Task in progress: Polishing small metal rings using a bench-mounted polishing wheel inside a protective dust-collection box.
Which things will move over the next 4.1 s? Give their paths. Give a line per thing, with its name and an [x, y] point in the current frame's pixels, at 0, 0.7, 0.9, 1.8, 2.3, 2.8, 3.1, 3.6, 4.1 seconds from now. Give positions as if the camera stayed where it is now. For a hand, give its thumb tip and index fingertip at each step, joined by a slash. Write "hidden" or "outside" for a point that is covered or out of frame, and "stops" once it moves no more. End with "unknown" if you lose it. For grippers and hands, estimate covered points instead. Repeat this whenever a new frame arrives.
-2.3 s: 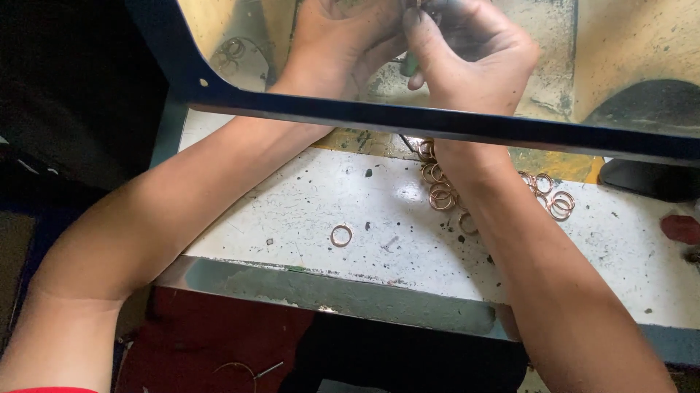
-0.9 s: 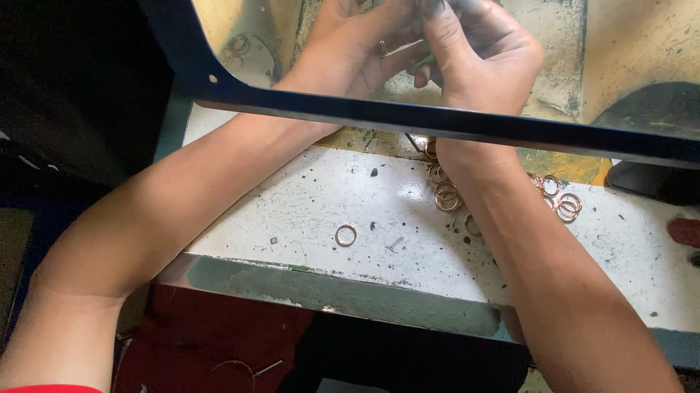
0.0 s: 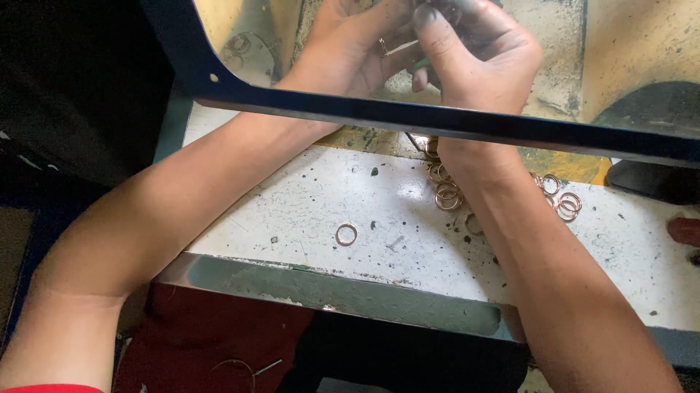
right hand: [420, 9]/[418, 4] [417, 12]/[417, 4] [419, 9]/[418, 1] outside [418, 7]/[418, 2] [414, 11]/[415, 9] outside/[421, 7] [422, 3]/[418, 9] [417, 7]/[419, 13]

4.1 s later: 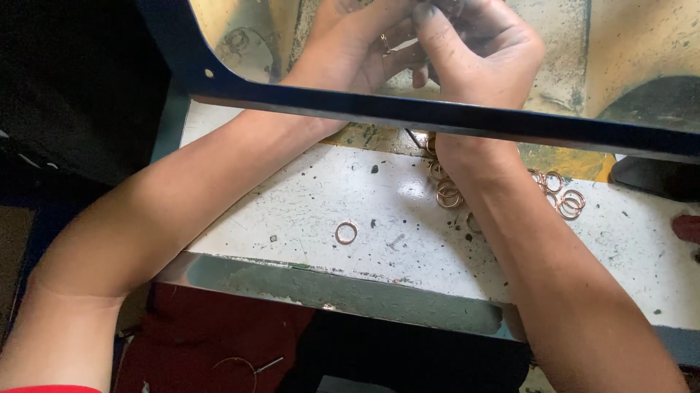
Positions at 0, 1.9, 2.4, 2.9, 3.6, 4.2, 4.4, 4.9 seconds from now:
small rose-gold ring: [346, 233] [346, 233] [346, 233] [346, 233] [346, 233] [346, 233] [342, 230] [376, 137]
left hand: outside/[413, 3] [419, 1]/outside outside [419, 6]/outside [407, 41]/[405, 33] [388, 24]/[378, 5] [400, 19]/[395, 2] [395, 16]/[400, 6]
right hand: [418, 1]/[419, 7] outside outside/[423, 15] outside/[416, 9] [454, 124]/[432, 125] [348, 257]/[341, 224] [362, 239]/[361, 228] [369, 117]/[352, 115]

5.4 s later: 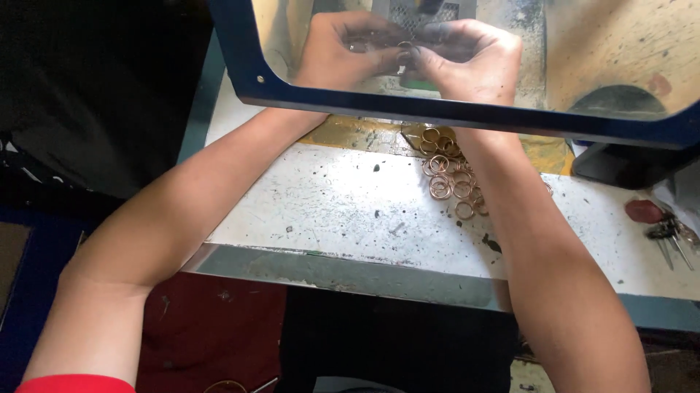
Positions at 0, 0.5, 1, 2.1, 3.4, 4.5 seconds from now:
small rose-gold ring: [406, 49] [389, 39] [380, 30] [378, 33] [413, 18] [414, 21]
green polishing compound bar: [421, 81] [415, 72] [417, 43] [425, 29] [445, 73] [445, 73]
left hand: [413, 52]/[407, 33] [398, 38]/[392, 26] [390, 29]/[386, 16] [382, 31]/[385, 17] [414, 15]/[410, 11] [406, 20]/outside
right hand: [398, 54]/[416, 38] [421, 79]/[416, 78] [397, 33]/[421, 23] [407, 35]/[429, 11] [410, 17]/[411, 17] [421, 22]/[424, 20]

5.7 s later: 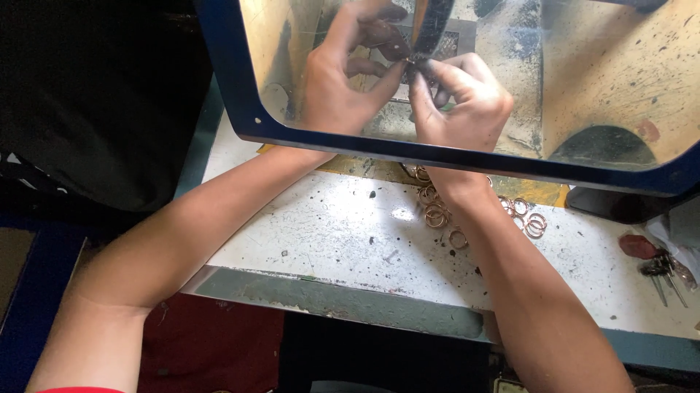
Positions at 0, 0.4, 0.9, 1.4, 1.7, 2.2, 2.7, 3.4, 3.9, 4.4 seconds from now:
left hand: [406, 63]/[399, 14] [420, 58]/[381, 26] [405, 51]/[367, 17] [415, 66]/[387, 30] [419, 61]/[383, 33] [406, 53]/[376, 22] [416, 62]/[391, 33] [407, 53]/[378, 22] [412, 57]/[387, 20] [419, 61]/[385, 29]
right hand: [415, 62]/[417, 59] [412, 58]/[416, 54] [407, 48]/[405, 59] [427, 63]/[429, 54] [422, 61]/[423, 54] [409, 50]/[407, 53] [428, 64]/[425, 59] [409, 53]/[404, 56] [420, 58]/[423, 49] [424, 61]/[424, 55]

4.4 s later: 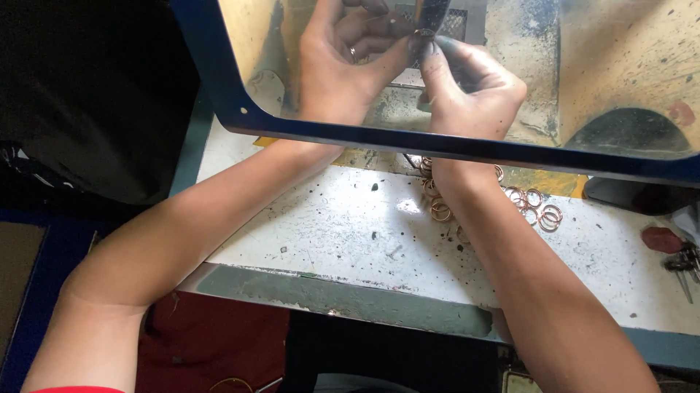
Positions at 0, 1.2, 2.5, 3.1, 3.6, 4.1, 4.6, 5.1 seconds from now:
small rose-gold ring: [422, 39] [421, 35] [419, 33] [419, 41] [410, 32] [412, 26] [423, 39] [409, 29]
left hand: [420, 42]/[382, 6] [411, 37]/[385, 6] [413, 37]/outside [421, 38]/[392, 2] [410, 35]/[389, 7] [410, 32]/outside [420, 38]/outside [407, 29]/[384, 2]
right hand: [426, 42]/[427, 36] [428, 40]/[428, 31] [423, 42]/[425, 31] [424, 44]/[417, 47] [413, 33]/[410, 39] [416, 37]/[420, 25] [422, 42]/[418, 39] [411, 31]/[404, 43]

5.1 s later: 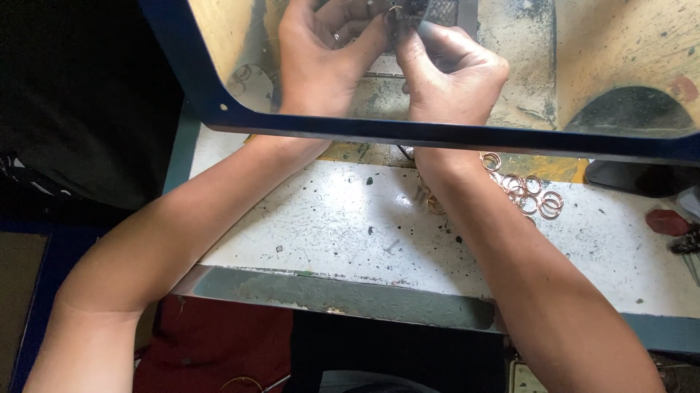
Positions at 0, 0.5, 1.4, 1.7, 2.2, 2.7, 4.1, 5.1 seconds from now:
small rose-gold ring: [396, 15] [405, 23] [395, 14] [397, 15] [411, 23] [394, 13] [406, 24] [410, 22]
left hand: [394, 15]/outside [402, 26]/outside [397, 18]/outside [399, 22]/outside [407, 27]/outside [395, 17]/outside [406, 25]/[396, 3] [402, 26]/[394, 2]
right hand: [398, 17]/[392, 30] [410, 28]/[410, 16] [402, 11]/[392, 30] [404, 22]/[400, 23] [419, 29]/[411, 25] [401, 13]/[395, 23] [409, 25]/[413, 21] [407, 31]/[411, 19]

